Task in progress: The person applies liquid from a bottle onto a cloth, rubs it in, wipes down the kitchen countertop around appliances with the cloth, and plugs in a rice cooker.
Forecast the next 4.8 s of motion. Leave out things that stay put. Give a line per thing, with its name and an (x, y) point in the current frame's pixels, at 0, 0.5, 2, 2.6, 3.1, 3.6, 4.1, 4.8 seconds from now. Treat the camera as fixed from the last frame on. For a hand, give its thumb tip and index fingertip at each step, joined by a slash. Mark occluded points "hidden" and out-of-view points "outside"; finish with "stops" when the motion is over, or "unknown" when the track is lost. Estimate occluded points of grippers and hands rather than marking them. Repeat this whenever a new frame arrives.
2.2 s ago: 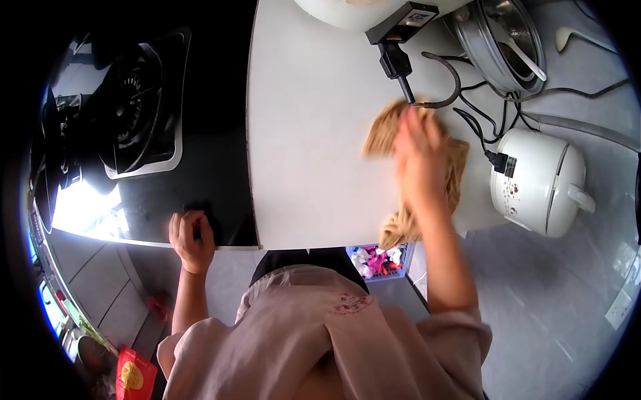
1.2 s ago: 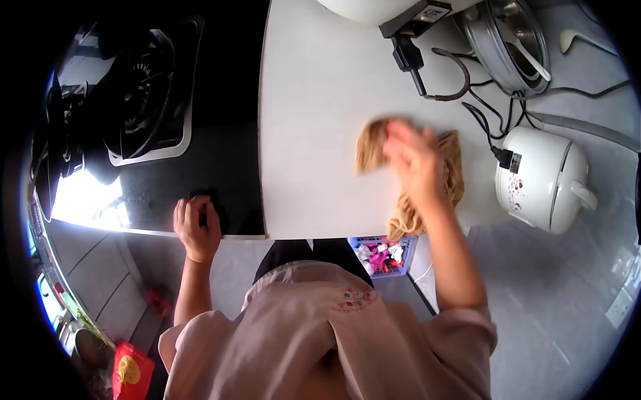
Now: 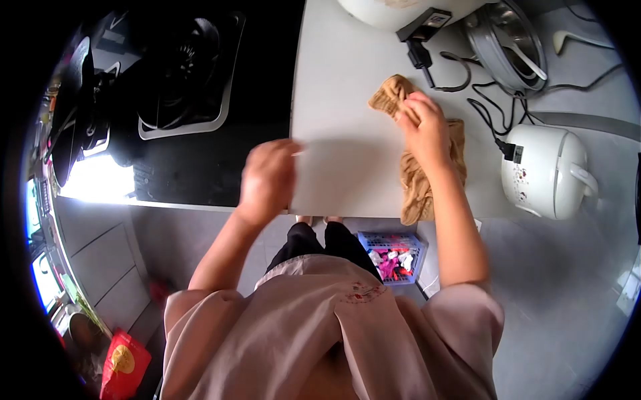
tan cloth: (421, 160) (439, 153) (413, 155) (407, 146) (400, 167) (417, 151) (422, 169) (429, 171)
left hand: (288, 158)/(296, 148) (402, 129)/(408, 117) (362, 191)/(367, 152) (366, 150)/(368, 115) (360, 214)/(367, 184) (396, 126)/(403, 109) (388, 172)/(396, 164) (391, 156)/(396, 154)
right hand: (402, 113)/(408, 104) (409, 131)/(414, 113) (383, 159)/(376, 145) (377, 122)/(373, 113) (383, 195)/(377, 177) (406, 140)/(401, 124) (402, 189)/(399, 185) (407, 171)/(403, 166)

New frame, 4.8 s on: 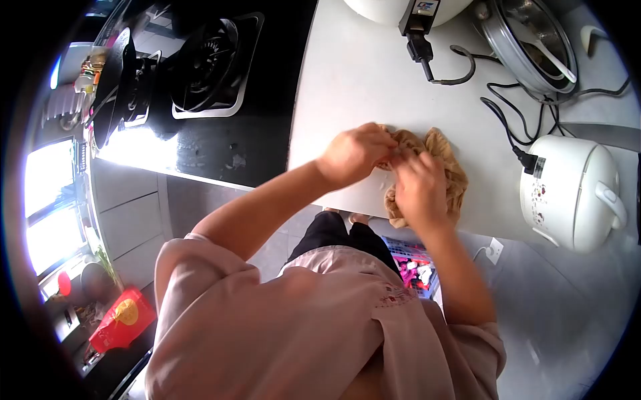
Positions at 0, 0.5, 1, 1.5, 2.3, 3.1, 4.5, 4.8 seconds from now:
tan cloth: (426, 172) (418, 166) (422, 167) (431, 152) (433, 149) (424, 187) (494, 227) (499, 228)
left hand: (386, 153)/(390, 151) (404, 111)/(403, 107) (381, 161)/(386, 158) (406, 122)/(418, 113) (405, 121)/(422, 107) (364, 215)/(390, 185) (336, 168)/(353, 154) (336, 166)/(353, 151)
right hand: (402, 170)/(398, 163) (414, 123)/(413, 122) (398, 175)/(394, 165) (425, 144)/(423, 125) (429, 143)/(423, 121) (404, 213)/(397, 192) (487, 239)/(496, 223) (498, 237)/(503, 223)

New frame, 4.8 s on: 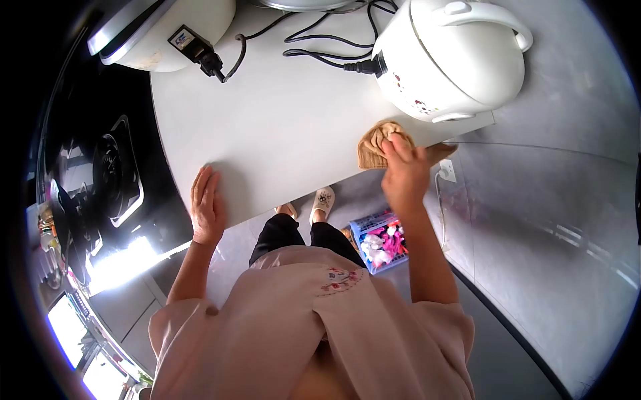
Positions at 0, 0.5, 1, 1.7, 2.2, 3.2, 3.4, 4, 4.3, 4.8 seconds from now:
tan cloth: (391, 147) (415, 155) (430, 137) (406, 146) (419, 148) (427, 143) (452, 148) (306, 178) (266, 143) (298, 175)
left hand: (212, 193)/(216, 174) (212, 193)/(215, 173) (212, 194)/(215, 173) (211, 195)/(214, 174) (210, 194)/(213, 172) (210, 194)/(212, 171) (210, 195)/(211, 172) (209, 202)/(207, 196) (236, 253)/(231, 248) (266, 245)/(253, 213)
right hand: (398, 155)/(390, 139) (433, 139)/(429, 125) (434, 138)/(435, 128) (412, 131)/(414, 131) (429, 127)/(433, 134) (437, 124)/(440, 123) (469, 114)/(469, 115) (302, 127)/(302, 122) (235, 130)/(237, 124) (270, 102)/(276, 94)

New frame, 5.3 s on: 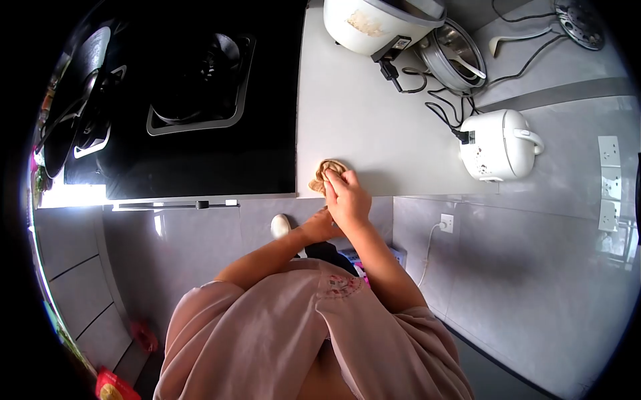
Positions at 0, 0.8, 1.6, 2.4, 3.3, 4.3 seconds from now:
tan cloth: (329, 176) (381, 159) (354, 145) (341, 111) (316, 98) (358, 160)
left hand: (346, 235)/(346, 209) (392, 213)/(393, 212) (371, 194)/(377, 205) (333, 83)/(329, 56) (324, 62)/(331, 49) (357, 201)/(357, 174)
right hand: (326, 184)/(327, 172) (371, 121)/(370, 115) (312, 128)/(311, 127) (385, 124)/(386, 112) (390, 139)/(392, 122) (374, 149)/(368, 134)

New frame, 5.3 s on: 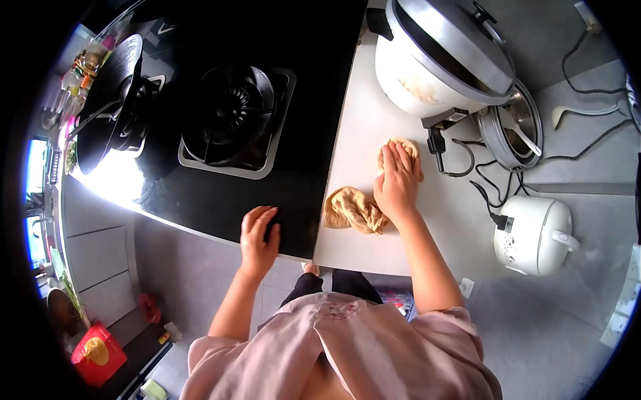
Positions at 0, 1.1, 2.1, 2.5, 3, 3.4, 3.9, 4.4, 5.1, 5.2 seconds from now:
tan cloth: (369, 200) (387, 250) (427, 240) (486, 249) (482, 255) (491, 288) (475, 259) (360, 239) (420, 228) (436, 231)
left hand: (274, 224)/(276, 210) (276, 226)/(279, 222) stops
right hand: (377, 173)/(385, 145) (410, 228)/(413, 206) (403, 236)/(408, 228) (479, 262)/(486, 257) (489, 269)/(493, 267) (531, 279)/(532, 278) (472, 256)/(476, 255) (371, 236)/(361, 226) (403, 229)/(417, 209) (428, 210)/(436, 191)

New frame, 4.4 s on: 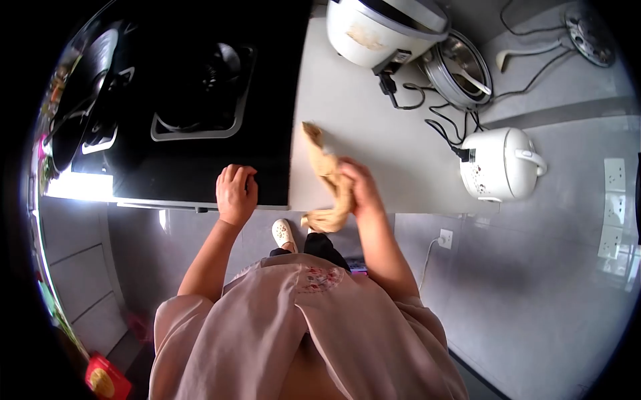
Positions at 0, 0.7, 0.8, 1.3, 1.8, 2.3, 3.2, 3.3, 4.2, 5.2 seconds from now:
tan cloth: (330, 180) (387, 168) (403, 171) (382, 175) (399, 148) (339, 188) (344, 173) stops
black power cord with plug: (462, 153) (462, 153) (462, 153) (411, 164) (431, 150) (431, 150) (440, 152) (441, 149) (467, 149) (469, 148)
left hand: (249, 178)/(252, 173) (249, 178)/(251, 173) (248, 177)/(250, 172) (249, 176)/(250, 170) (248, 178)/(247, 171) (249, 177)/(249, 172) (421, 157)/(434, 149) (426, 152)/(437, 145) (454, 152)/(459, 148) (438, 185)/(454, 170)
right hand: (340, 167)/(330, 161) (370, 167)/(380, 146) (391, 148)/(395, 129) (350, 176)/(344, 158) (368, 139)/(366, 120) (300, 188)/(290, 169) (521, 172)/(528, 163) (540, 159)/(545, 150) (529, 146)/(528, 146) (531, 147)/(531, 142)

